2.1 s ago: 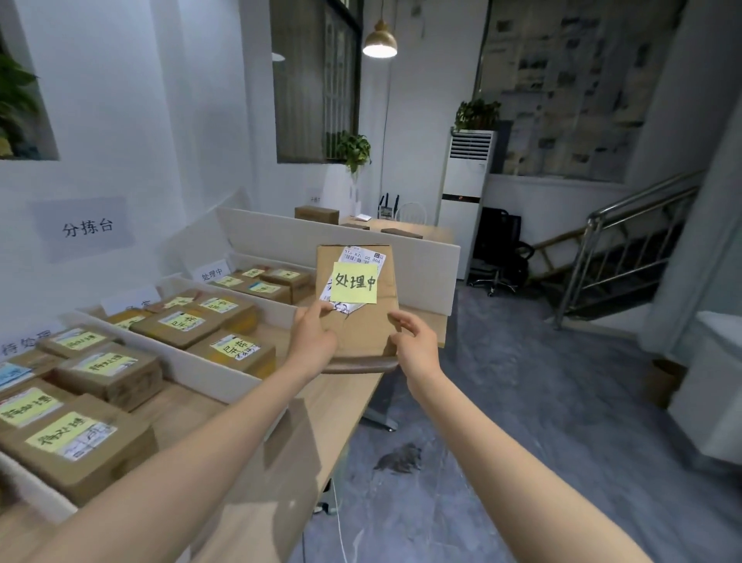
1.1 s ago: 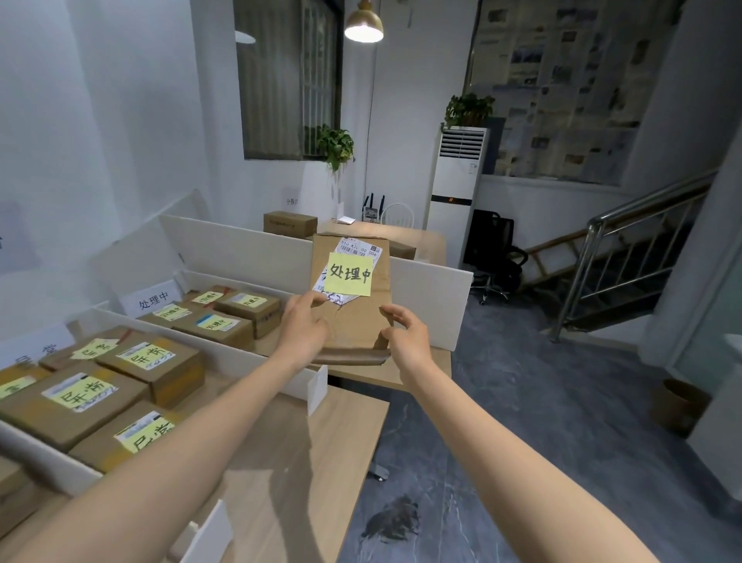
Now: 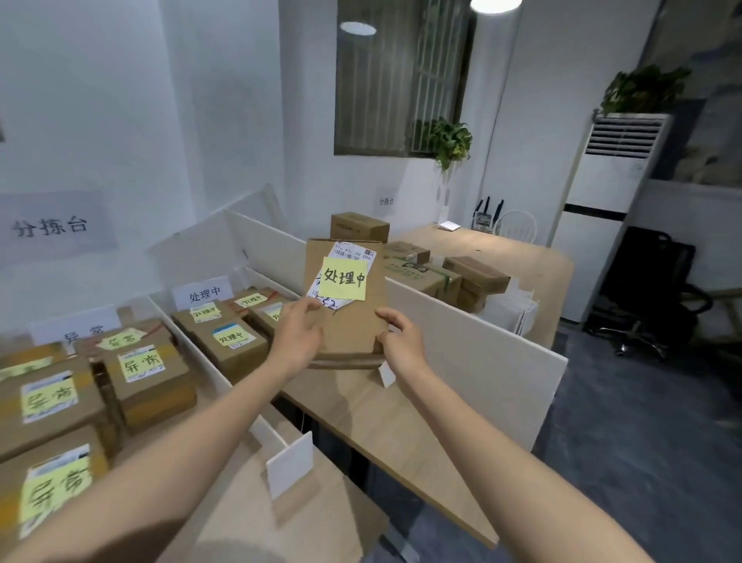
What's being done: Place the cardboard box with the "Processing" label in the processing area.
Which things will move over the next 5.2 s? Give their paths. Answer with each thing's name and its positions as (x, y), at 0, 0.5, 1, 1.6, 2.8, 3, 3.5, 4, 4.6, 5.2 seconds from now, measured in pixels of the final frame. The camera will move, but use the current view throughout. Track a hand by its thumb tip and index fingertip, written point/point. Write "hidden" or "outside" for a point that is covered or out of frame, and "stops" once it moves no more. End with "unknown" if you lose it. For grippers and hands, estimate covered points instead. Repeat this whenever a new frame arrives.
cardboard box with Processing (处理中) label: (344, 301) (313, 310) (284, 301) (283, 332) (280, 358) (280, 358) (290, 347) (311, 327) (311, 327) hidden
left hand: (311, 328)/(321, 302) (284, 338)/(285, 316) (263, 328)/(263, 311) (269, 365)/(262, 351) (266, 389)/(259, 384) (264, 388)/(257, 384) (258, 373)/(250, 370) (197, 344)/(187, 346) outside unknown
right hand: (386, 338)/(375, 310) (346, 343)/(334, 319) (317, 325)/(305, 306) (315, 349)/(300, 336) (304, 377)/(290, 369) (303, 378)/(289, 371) (292, 344)/(283, 343) (245, 304)/(233, 309) (43, 351)/(9, 357) unknown

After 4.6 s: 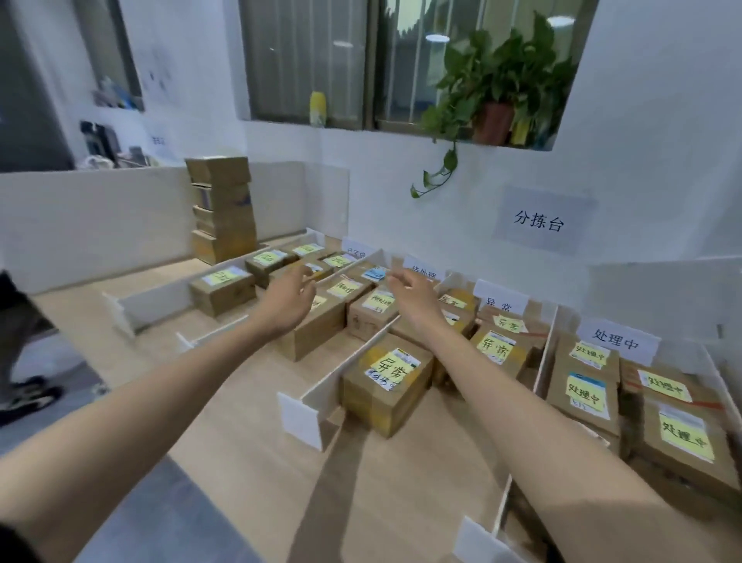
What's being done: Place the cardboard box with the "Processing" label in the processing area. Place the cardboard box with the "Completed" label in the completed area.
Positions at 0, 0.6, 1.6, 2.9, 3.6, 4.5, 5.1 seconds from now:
left hand: (310, 280)/(311, 276) (49, 258)/(52, 249) outside outside (81, 188)/(90, 187) (159, 155)/(167, 155) (192, 155)/(201, 158)
right hand: (391, 276)/(384, 271) (146, 238)/(140, 235) outside (48, 189)/(51, 190) (128, 188)/(133, 189) (195, 160)/(200, 161) (210, 156)/(216, 157)

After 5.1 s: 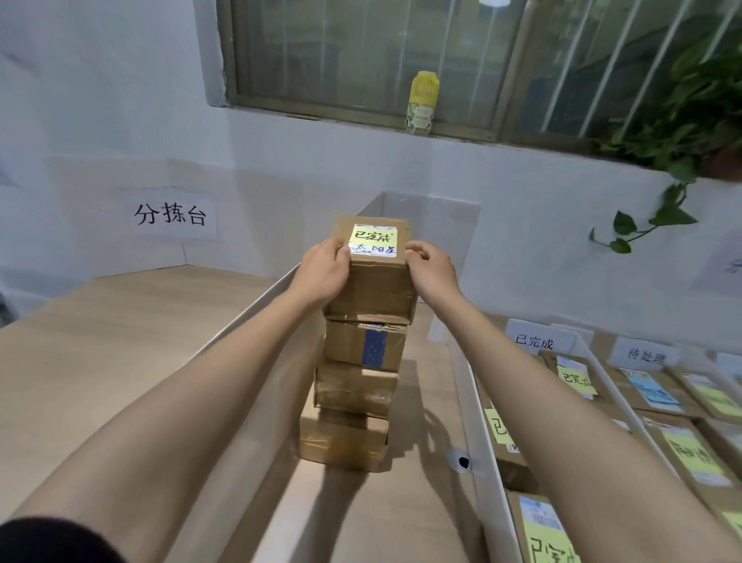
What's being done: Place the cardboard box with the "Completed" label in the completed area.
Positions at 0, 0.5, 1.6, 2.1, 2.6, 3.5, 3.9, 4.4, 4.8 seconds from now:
cardboard box with Completed (已完成) label: (372, 266) (373, 267) (521, 278) outside outside outside outside (739, 499) (688, 553)
left hand: (341, 246)/(344, 246) (338, 251)/(355, 249) (492, 306)/(501, 283) outside unknown
right hand: (413, 248)/(406, 243) (412, 254)/(406, 247) (587, 354)/(584, 302) outside unknown

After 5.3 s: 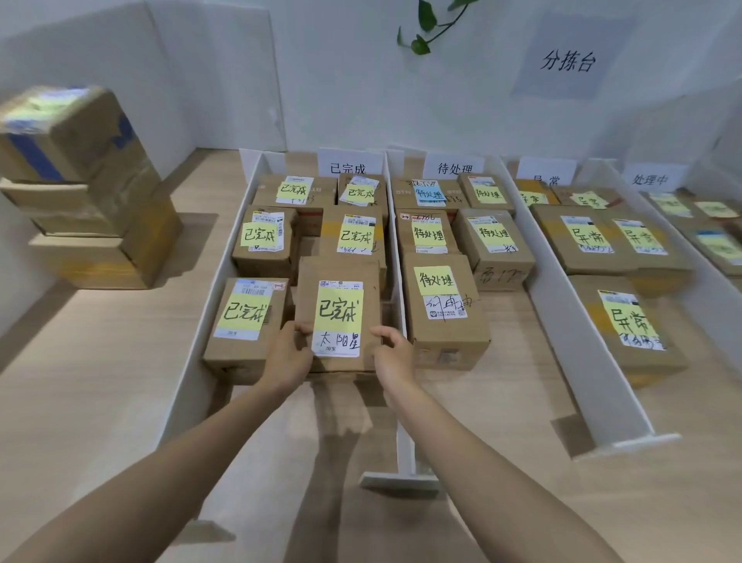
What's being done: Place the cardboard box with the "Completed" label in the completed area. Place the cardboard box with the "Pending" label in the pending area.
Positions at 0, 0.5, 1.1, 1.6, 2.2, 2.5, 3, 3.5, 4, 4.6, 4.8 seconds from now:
left hand: (313, 346)/(313, 335) (313, 348)/(321, 330) (314, 345)/(325, 335) (282, 303)/(292, 299) (177, 227)/(183, 209) (57, 212)/(69, 193) outside outside outside outside outside
right hand: (381, 357)/(369, 330) (384, 358)/(377, 331) (380, 361)/(368, 336) (363, 301)/(360, 289) (308, 221)/(295, 205) (238, 199)/(226, 181) (48, 164)/(40, 147) outside outside (7, 131)/(4, 124) (30, 116)/(34, 109)

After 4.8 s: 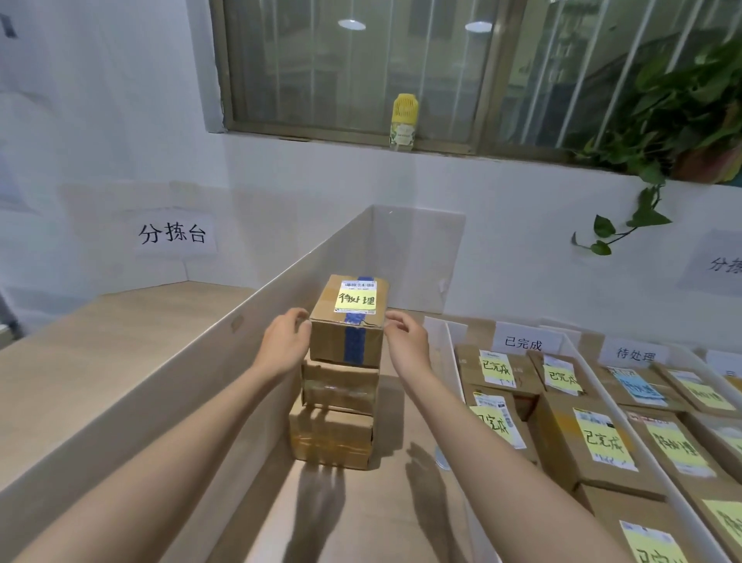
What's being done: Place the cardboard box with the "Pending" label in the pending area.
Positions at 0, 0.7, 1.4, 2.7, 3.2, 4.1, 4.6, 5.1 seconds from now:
blue-taped cardboard box with Pending (待处理) label: (350, 319) (352, 321) (373, 306) outside hidden hidden hidden outside
left hand: (305, 319)/(306, 312) (327, 307)/(326, 302) (340, 328)/(342, 305) outside unknown
right hand: (391, 322)/(385, 312) (380, 317)/(376, 309) (409, 339)/(399, 312) outside unknown

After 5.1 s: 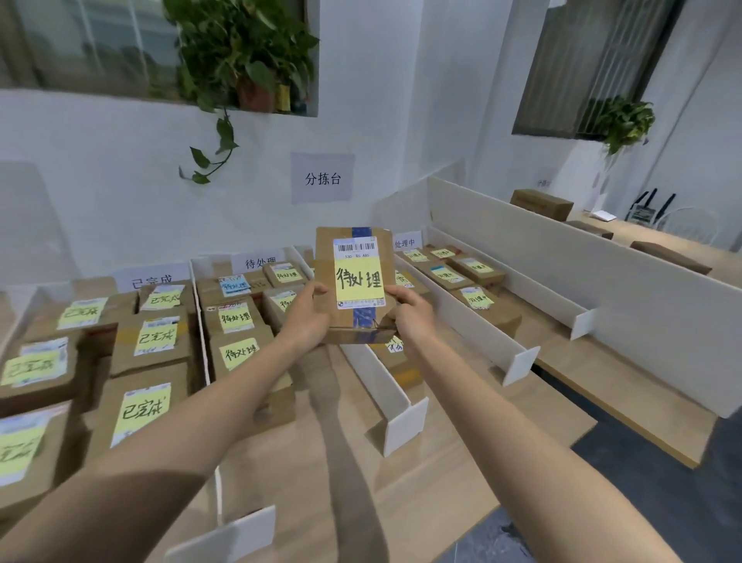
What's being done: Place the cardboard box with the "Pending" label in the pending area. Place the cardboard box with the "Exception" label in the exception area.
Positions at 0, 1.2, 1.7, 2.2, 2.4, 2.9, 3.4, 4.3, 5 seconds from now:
blue-taped cardboard box with Pending (待处理) label: (356, 283) (338, 334) (333, 333) (333, 332) (334, 328) (334, 328) (334, 328) hidden hidden
left hand: (322, 314)/(328, 286) (318, 378)/(309, 363) (314, 379)/(308, 364) (309, 363)/(298, 356) (293, 331)/(293, 334) (216, 284)/(205, 284) outside unknown
right hand: (398, 317)/(382, 291) (346, 363)/(341, 353) (341, 358)/(338, 351) (345, 345)/(333, 338) (333, 318)/(324, 314) (265, 263)/(252, 263) (80, 300)/(51, 301) unknown

